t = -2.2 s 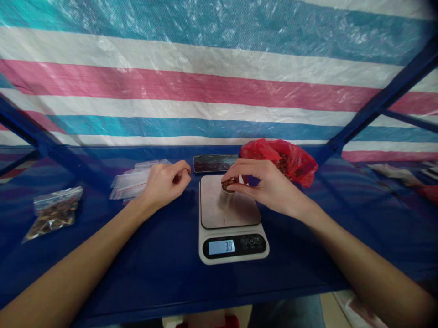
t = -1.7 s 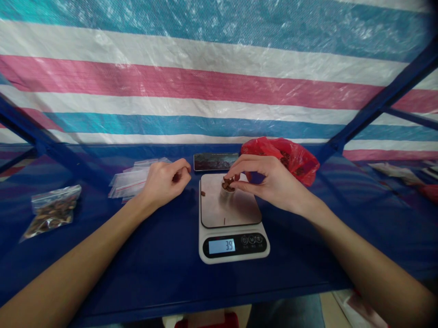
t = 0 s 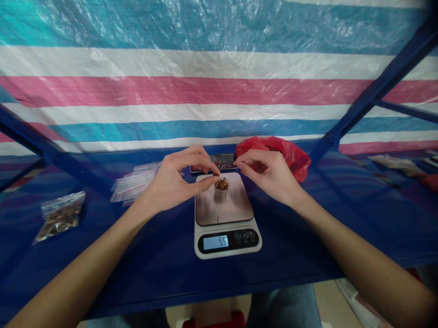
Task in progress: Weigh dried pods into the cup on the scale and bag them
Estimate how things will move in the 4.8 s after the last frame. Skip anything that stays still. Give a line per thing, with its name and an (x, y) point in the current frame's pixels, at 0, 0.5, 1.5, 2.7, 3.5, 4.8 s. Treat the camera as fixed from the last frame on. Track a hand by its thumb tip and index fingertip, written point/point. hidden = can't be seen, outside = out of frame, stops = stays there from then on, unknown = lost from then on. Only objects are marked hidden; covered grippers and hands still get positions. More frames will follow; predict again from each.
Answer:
small zip bag of dried pods: hidden (163, 169) (170, 177) (160, 164) (161, 179) (155, 180)
left hand: (217, 177)/(221, 176) (223, 179)/(226, 180) (157, 164)/(166, 161) (152, 156)/(151, 160) (163, 169)/(164, 174) (167, 178)/(176, 169)
right hand: (238, 164)/(235, 169) (239, 164)/(236, 169) (243, 157)/(234, 155) (245, 158)/(236, 157) (239, 162)/(224, 160) (167, 185)/(160, 187)

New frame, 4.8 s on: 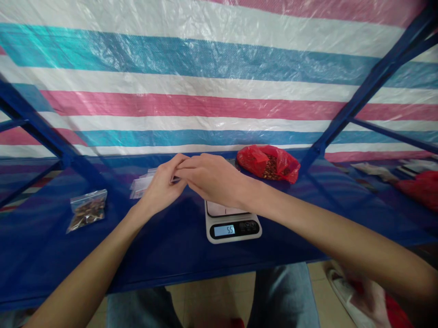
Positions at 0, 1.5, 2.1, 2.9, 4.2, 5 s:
small clear plastic cup: hidden (216, 181) (202, 178) (185, 171) (244, 135) (256, 148)
small zip bag of dried pods: (176, 178) (196, 180) (194, 181) (186, 177) (185, 173) (185, 188)
pinch of dried brown pods: hidden (216, 179) (201, 177) hidden hidden hidden
left hand: (185, 177)/(193, 170) (203, 182)/(201, 180) (198, 181)/(195, 176) (198, 177)/(194, 176) (200, 171)/(194, 172) (199, 181)/(199, 179)
right hand: (187, 182)/(180, 184) (215, 188)/(214, 177) (201, 185)/(202, 179) (200, 170)/(183, 168) (253, 119)/(236, 131) (259, 143)/(255, 135)

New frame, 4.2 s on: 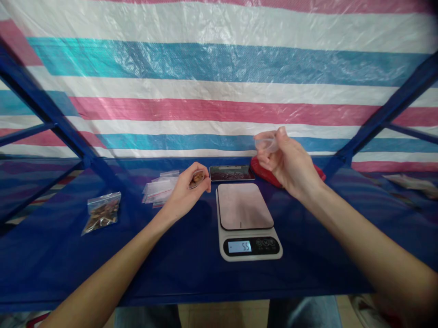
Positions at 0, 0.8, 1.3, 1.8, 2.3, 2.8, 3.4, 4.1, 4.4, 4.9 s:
small clear plastic cup: (266, 143) (275, 156) (258, 170) (282, 192) (281, 194) stops
small zip bag of dried pods: (198, 179) (197, 195) (193, 190) (199, 191) (202, 184) (210, 143) (227, 139) (240, 161) (239, 161) (238, 131)
left hand: (213, 178)/(208, 179) (213, 190)/(212, 187) (212, 184)/(207, 180) (211, 174)/(205, 179) (223, 197)/(209, 153) (230, 156)/(226, 143) (245, 139)/(242, 142) (239, 143)/(234, 153) (235, 140)/(234, 152) (239, 103)/(232, 119)
right hand: (278, 125)/(255, 138) (280, 151)/(275, 141) (253, 173)/(259, 180) (277, 192)/(279, 185) (238, 192)/(222, 184) (220, 140)/(217, 145) (234, 132)/(237, 142) (240, 144)/(247, 151) (245, 142)/(248, 150) (247, 105)/(254, 120)

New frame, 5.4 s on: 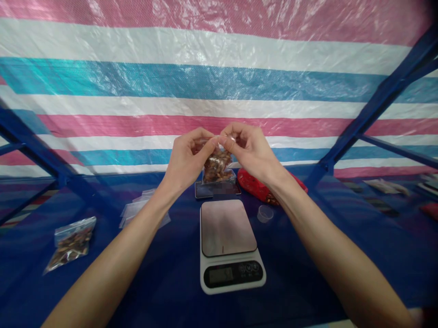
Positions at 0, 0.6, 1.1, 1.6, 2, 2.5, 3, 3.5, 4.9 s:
small zip bag of dried pods: (217, 161) (210, 163) (191, 187) (74, 237) (93, 233) stops
left hand: (224, 138)/(218, 145) (214, 136)/(210, 144) (196, 165)/(194, 168) (84, 208)/(84, 208) (95, 204)/(100, 191) (209, 198)/(208, 180) (203, 201)/(205, 184) (203, 199)/(203, 174) (203, 200)/(202, 172)
right hand: (213, 137)/(221, 145) (211, 142)/(223, 150) (199, 165)/(200, 172) (220, 154)/(218, 154) (227, 171)/(222, 166) (256, 163)/(248, 160) (266, 171)/(256, 173) (239, 182)/(223, 173) (227, 186)/(223, 189)

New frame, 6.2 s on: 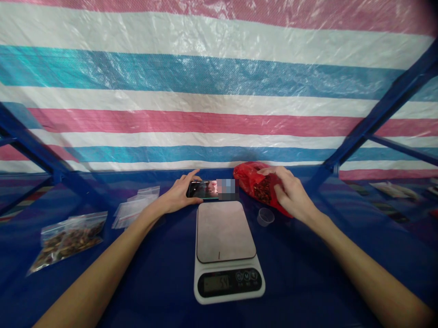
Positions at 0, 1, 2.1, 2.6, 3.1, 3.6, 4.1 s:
small clear plastic cup: (266, 217) (266, 217) (260, 213) (224, 217) (223, 224) stops
left hand: (202, 199)/(201, 171) (202, 199)/(208, 181) (177, 199)/(183, 210) (181, 203)/(186, 216) (185, 206)/(190, 219) stops
right hand: (279, 188)/(262, 176) (274, 189)/(259, 179) (258, 215)/(255, 210) (220, 224)/(212, 216) (255, 181)/(252, 188) (252, 184)/(247, 172) (255, 181)/(250, 173)

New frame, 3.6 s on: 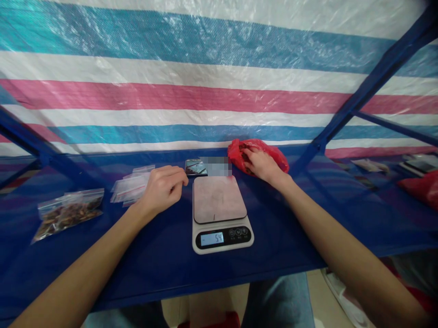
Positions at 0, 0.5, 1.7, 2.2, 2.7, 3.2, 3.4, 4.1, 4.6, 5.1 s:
curved dried brown pod: hidden hidden hidden hidden hidden hidden hidden (249, 152) (218, 178) (216, 190)
right hand: (245, 161)/(241, 150) (248, 158)/(244, 151) (250, 156)/(245, 156) (246, 159)/(240, 153) (246, 162)/(240, 162) (250, 157)/(242, 157) (248, 156)/(241, 156) (251, 152)/(246, 152) (224, 180)/(217, 181) (220, 184)/(216, 189)

